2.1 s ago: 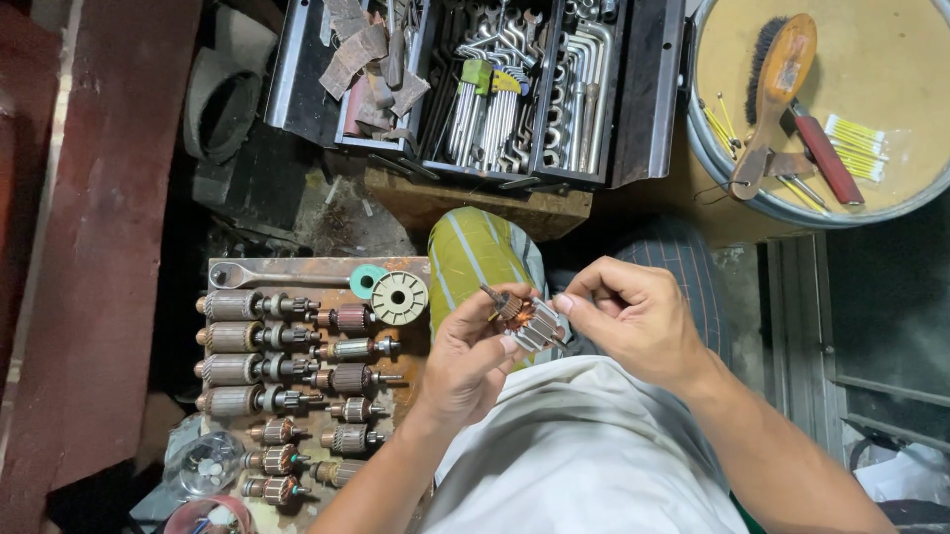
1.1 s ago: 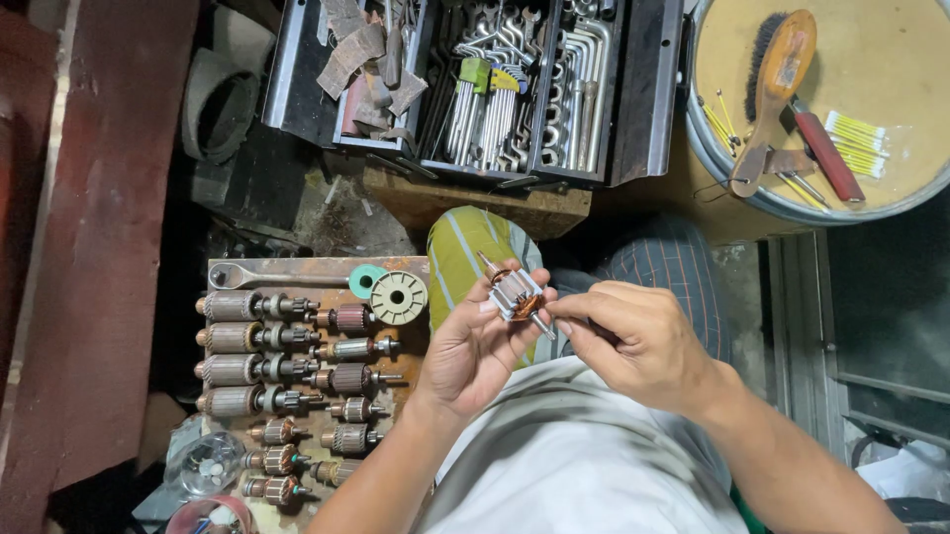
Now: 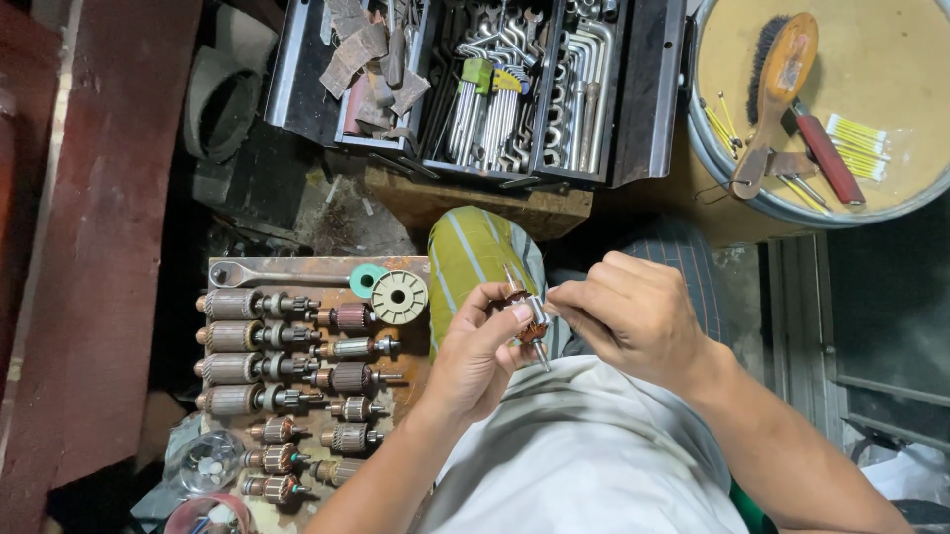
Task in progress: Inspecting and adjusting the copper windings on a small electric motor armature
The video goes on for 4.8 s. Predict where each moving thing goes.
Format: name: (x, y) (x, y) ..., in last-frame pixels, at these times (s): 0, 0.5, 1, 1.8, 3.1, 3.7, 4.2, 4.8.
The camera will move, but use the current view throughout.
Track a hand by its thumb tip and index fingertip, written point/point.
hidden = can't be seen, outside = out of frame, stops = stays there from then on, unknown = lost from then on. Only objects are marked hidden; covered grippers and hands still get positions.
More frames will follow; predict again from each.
left hand: (531, 310)/(518, 293) (536, 321)/(518, 292) (540, 339)/(530, 287) (519, 345)/(521, 291) (512, 300)/(506, 285) (528, 306)/(515, 287) (536, 329)/(519, 292) (532, 343)/(528, 292)
right hand: (553, 296)/(554, 301) (550, 293)/(553, 296) (559, 283)/(565, 290) (563, 297)/(569, 300) (558, 318)/(547, 323) (553, 294)/(554, 299) (551, 292)/(552, 294) (555, 290)/(562, 297)

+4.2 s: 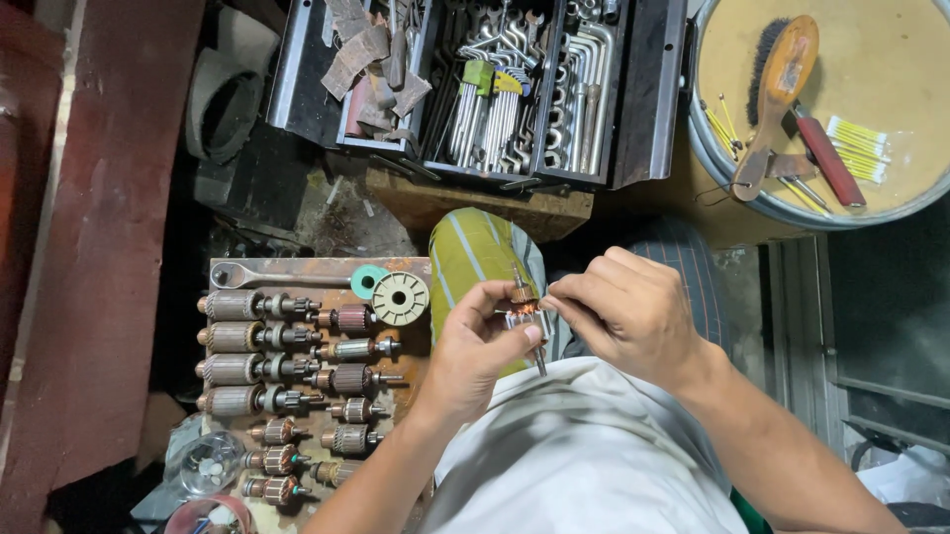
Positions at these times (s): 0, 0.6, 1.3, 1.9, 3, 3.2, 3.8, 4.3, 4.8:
small copper-wound motor armature: (528, 319) (537, 320) (541, 323) (523, 320) (515, 300) (517, 306) (521, 314) (523, 318) (535, 319)
left hand: (537, 330)/(519, 292) (532, 344)/(528, 292) (528, 345)/(529, 296) (508, 340)/(517, 285) (500, 302)/(502, 275) (510, 304)/(504, 284) (522, 310)/(511, 290) (535, 333)/(514, 293) (538, 346)/(526, 291)
right hand: (552, 293)/(552, 294) (555, 290)/(563, 298) (562, 291)/(569, 301) (562, 311)/(550, 311) (553, 322)/(542, 323) (554, 316)/(540, 322) (544, 300)/(544, 304) (545, 294)/(547, 301) (558, 292)/(560, 298)

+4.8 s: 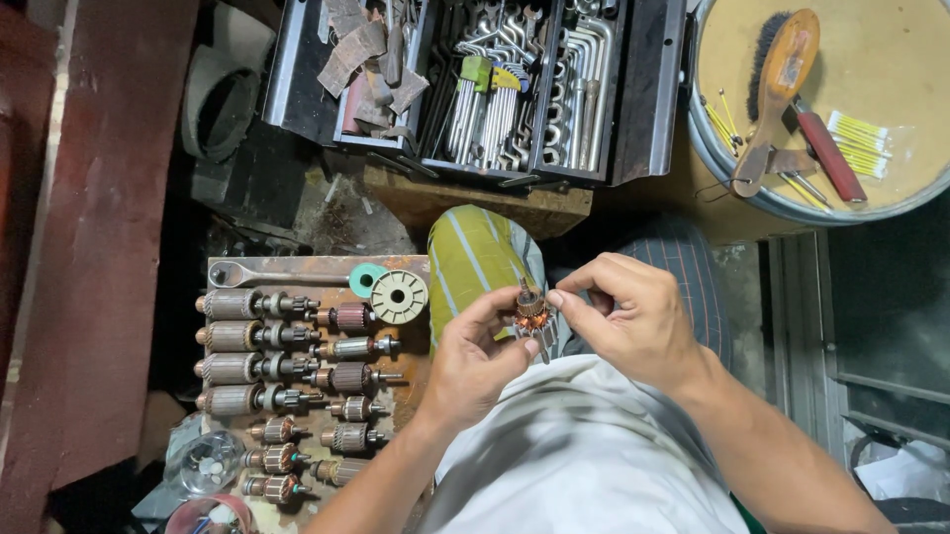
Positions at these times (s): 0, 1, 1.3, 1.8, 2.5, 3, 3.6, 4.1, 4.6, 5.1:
small copper-wound motor armature: (534, 319) (536, 325) (535, 324) (512, 301) (513, 300) (518, 313) (524, 319) (527, 317) (533, 321) (533, 322)
left hand: (537, 346)/(525, 291) (529, 349)/(534, 302) (523, 347)/(527, 294) (495, 319)/(514, 269) (495, 307)/(503, 277) (521, 309)/(509, 292) (529, 322)/(516, 295) (532, 339)/(521, 292) (526, 345)/(526, 295) (525, 345)/(525, 298)
right hand: (557, 291)/(559, 298) (568, 293)/(572, 295) (571, 304)/(572, 305) (561, 310)/(549, 310) (551, 320)/(539, 323) (549, 305)/(546, 310) (545, 297)/(547, 301) (549, 290)/(551, 295) (555, 290)/(558, 293) (560, 294)/(562, 299)

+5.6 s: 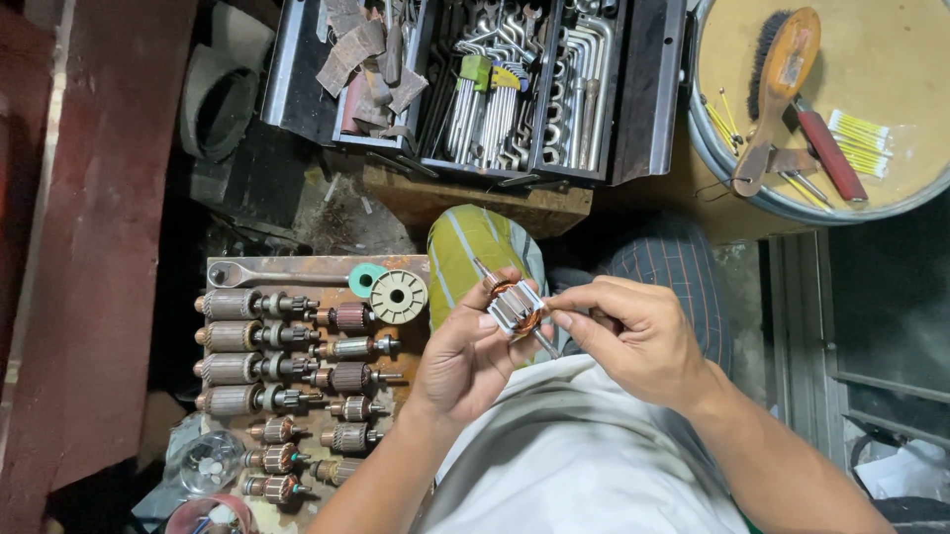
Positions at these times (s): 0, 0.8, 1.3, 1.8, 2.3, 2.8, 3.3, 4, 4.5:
small copper-wound motor armature: (515, 307) (512, 292) (512, 293) (519, 307) (524, 314) (525, 318) (525, 319) (532, 318) (535, 322)
left hand: (496, 323)/(516, 274) (492, 306)/(511, 266) (494, 294)/(501, 279) (506, 298)/(511, 294) (518, 306)/(513, 296) (528, 317)/(518, 300) (533, 338)/(517, 294) (523, 341)/(523, 294) (523, 343)/(525, 297)
right hand: (557, 310)/(547, 311) (558, 318)/(547, 318) (550, 317)/(537, 317) (544, 307)/(536, 312) (544, 296)/(542, 301) (542, 296)/(545, 298) (543, 292)/(545, 296) (551, 288)/(555, 293) (555, 293)/(559, 298)

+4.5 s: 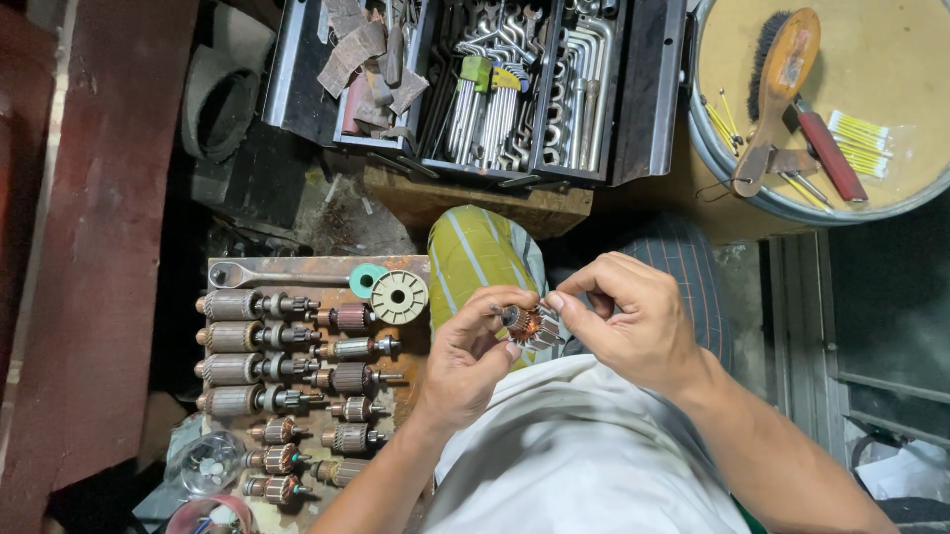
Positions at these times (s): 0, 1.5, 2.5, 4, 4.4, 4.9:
small copper-wound motor armature: (534, 323) (511, 297) (517, 311) (527, 318) (530, 323) (520, 319)
left hand: (522, 344)/(524, 298) (490, 313)/(512, 272) (517, 307)/(507, 293) (525, 343)/(520, 294) (525, 348)/(528, 300) (505, 340)/(514, 283)
right hand: (555, 294)/(559, 299) (551, 312)/(535, 314) (540, 299)/(543, 301) (548, 291)/(552, 297) (553, 295)/(557, 300) (556, 305)/(555, 310)

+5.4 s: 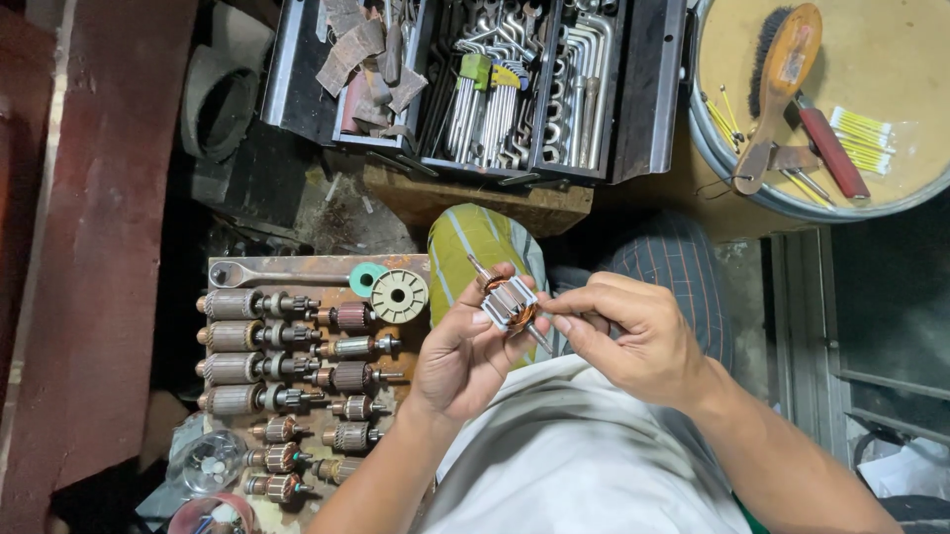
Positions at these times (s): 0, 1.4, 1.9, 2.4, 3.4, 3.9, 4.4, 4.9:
small copper-wound motor armature: (509, 301) (538, 325) (536, 325) (531, 315) (523, 286) (515, 277) (512, 296) (524, 309)
left hand: (490, 318)/(511, 266) (546, 352)/(534, 290) (536, 348)/(541, 289) (527, 329)/(527, 283) (515, 298)/(499, 274) (502, 288)/(497, 260) (502, 297)/(502, 277) (519, 308)/(514, 291)
right hand: (558, 314)/(548, 316) (557, 315)/(540, 300) (557, 321)/(540, 307) (559, 290)/(520, 286) (545, 320)/(540, 308) (537, 351)/(562, 285) (558, 310)/(548, 318) (549, 297)/(545, 305)

